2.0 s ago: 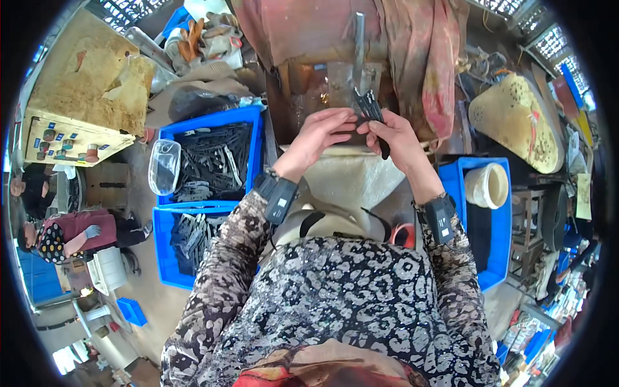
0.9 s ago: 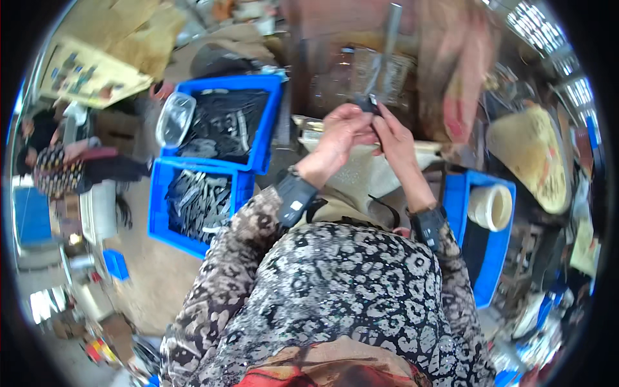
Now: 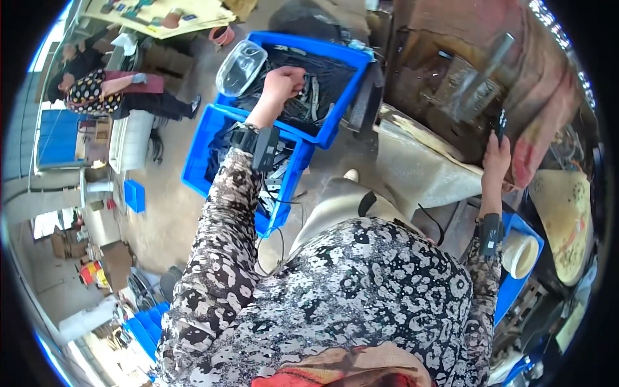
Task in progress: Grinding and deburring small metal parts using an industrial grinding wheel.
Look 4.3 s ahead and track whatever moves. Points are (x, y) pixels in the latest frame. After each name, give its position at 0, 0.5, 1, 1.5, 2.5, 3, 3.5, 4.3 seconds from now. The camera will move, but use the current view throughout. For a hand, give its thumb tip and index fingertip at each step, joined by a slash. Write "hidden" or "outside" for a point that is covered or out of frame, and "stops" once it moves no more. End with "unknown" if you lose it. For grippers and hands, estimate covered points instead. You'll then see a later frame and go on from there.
bunch of flat dark metal parts: (501, 128) (490, 111) (479, 96) (525, 104) hidden hidden hidden (522, 35)
left hand: (302, 75)/(306, 73) (301, 89)/(292, 88) (285, 104)/(285, 99) (321, 109)/(327, 110) (347, 123)/(336, 96) (343, 125)/(345, 107) (360, 132)/(368, 124) (377, 121)/(386, 117)
right hand: (490, 132)/(487, 131) (479, 125)/(481, 129) (472, 114)/(477, 114) (516, 103)/(516, 101) unknown

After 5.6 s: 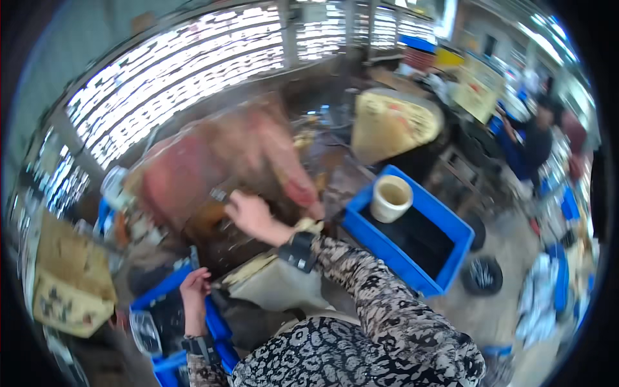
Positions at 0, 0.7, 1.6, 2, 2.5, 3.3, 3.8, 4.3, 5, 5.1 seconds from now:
bunch of flat dark metal parts: (221, 197) (268, 255) (268, 232) (277, 224) (300, 240) (305, 278) (253, 168) (237, 141) (278, 187) (306, 223)
metal clamp jig with lever handle: hidden (260, 225) (254, 246) (259, 243) (265, 239) (266, 240) (253, 221) (260, 210) (241, 238) (255, 234)
flat dark metal strip: (194, 257) hidden hidden (260, 232) (238, 225) (263, 233) hidden hidden hidden hidden
left hand: (200, 277)/(204, 270) (222, 238)/(226, 230) (229, 260)/(228, 260) (255, 242)/(254, 247) (234, 240)/(238, 225) (243, 246)/(249, 236) (199, 318)/(195, 310) (214, 328)/(212, 321) (221, 253)/(220, 246) (240, 237)/(240, 230)
right hand: (229, 207)/(236, 203) (271, 264)/(274, 257) (267, 248)/(266, 252) (269, 220)/(268, 224) (297, 250)/(296, 249) (305, 277)/(297, 267) (246, 177)/(253, 169) (234, 151)/(242, 145) (272, 200)/(276, 194) (296, 231)/(299, 224)

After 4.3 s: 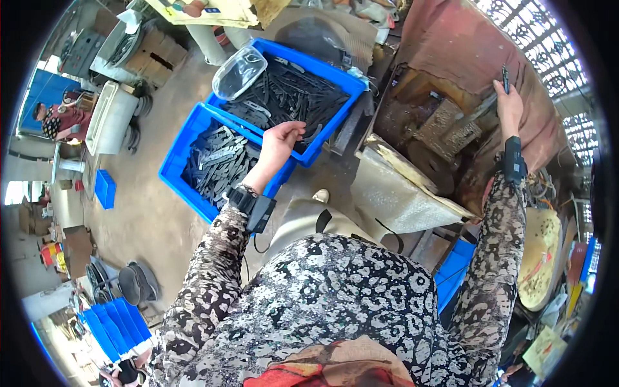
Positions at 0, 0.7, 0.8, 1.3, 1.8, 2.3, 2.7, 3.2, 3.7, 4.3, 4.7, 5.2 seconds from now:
bunch of flat dark metal parts: (505, 80) (494, 153) (470, 197) (426, 207) (440, 158) (450, 171) (453, 180) (469, 191) (477, 206) (479, 204) (480, 214) (468, 194)
metal clamp jig with lever handle: (453, 129) (448, 138) (464, 159) (448, 153) (437, 153) (420, 152) stops
flat gray metal strip: hidden hidden hidden hidden hidden hidden hidden (232, 120) (238, 146) hidden hidden hidden
left hand: (295, 132)/(303, 125) (397, 104)/(403, 100) (420, 118)/(426, 115) (398, 124)/(396, 125) (413, 158)/(406, 157) (299, 111)/(295, 113) (310, 110)/(310, 108) (228, 119)/(230, 116) (232, 148)/(234, 145) (291, 130)/(288, 127) (272, 102)/(276, 96) (259, 98)/(265, 96)
right hand: (495, 80)/(500, 86) (481, 150)/(484, 151) (459, 189)/(465, 188) (414, 208)/(418, 203) (439, 148)/(437, 143) (461, 170)/(442, 162) (468, 181)/(444, 171) (476, 193)/(462, 182) (481, 206)/(472, 194) (480, 208)/(473, 195) (481, 216)/(475, 203) (462, 200)/(456, 187)

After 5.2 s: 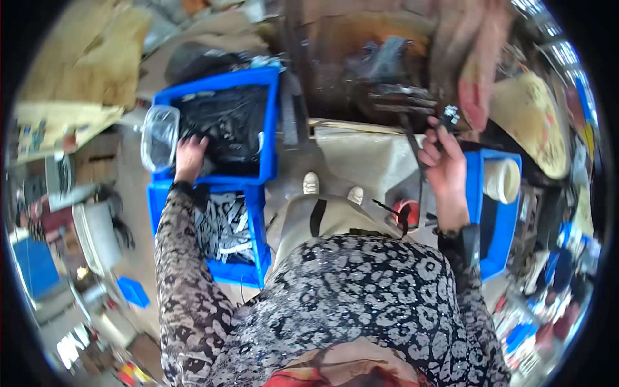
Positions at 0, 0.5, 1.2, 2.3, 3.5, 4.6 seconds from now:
bunch of flat dark metal parts: (447, 122) (436, 121) (455, 151) (374, 142) outside (420, 142)
metal clamp jig with lever handle: (401, 104) (401, 104) (401, 104) (386, 85) (392, 48) (426, 80)
flat dark metal strip: hidden hidden (327, 50) (346, 68) hidden hidden
left hand: (201, 148)/(204, 143) (195, 164)/(197, 154) (303, 72)/(312, 59) (321, 65)/(338, 64) (347, 100)/(347, 94) (432, 135)/(429, 145)
right hand: (444, 132)/(431, 120) (436, 130)/(421, 119) (441, 163)/(438, 150) (369, 151)/(374, 135) outside (413, 148)/(410, 142)

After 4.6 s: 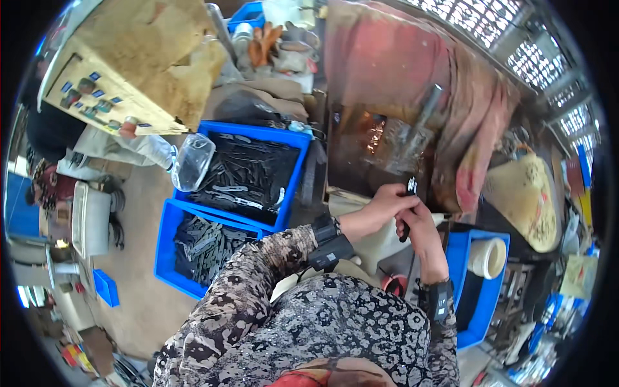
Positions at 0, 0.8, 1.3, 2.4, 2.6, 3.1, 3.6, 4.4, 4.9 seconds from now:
bunch of flat dark metal parts: (408, 203) (447, 234) (431, 267) (456, 210) (458, 210) (466, 266) (465, 271) (463, 273) (462, 275)
left hand: (418, 197)/(415, 206) (392, 175)/(394, 175) (324, 135)/(329, 129) (343, 141)/(349, 138) (338, 142)/(344, 138) (297, 153)/(301, 148) (300, 149)/(303, 144) (302, 146)/(306, 142) (305, 145)/(308, 140)
right hand: (401, 208)/(399, 203) (447, 243)/(446, 241) (435, 274)/(432, 278) (456, 213)/(457, 211) (457, 214)/(459, 214) (462, 267)/(458, 269) (460, 271)/(458, 277) unknown

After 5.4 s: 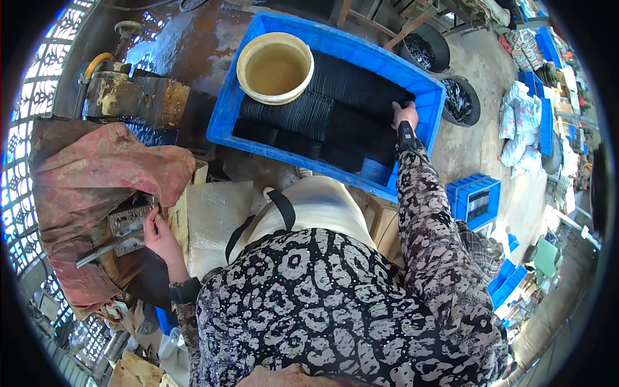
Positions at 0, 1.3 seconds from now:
right hand: (395, 104)/(406, 104) (380, 118)/(375, 93)

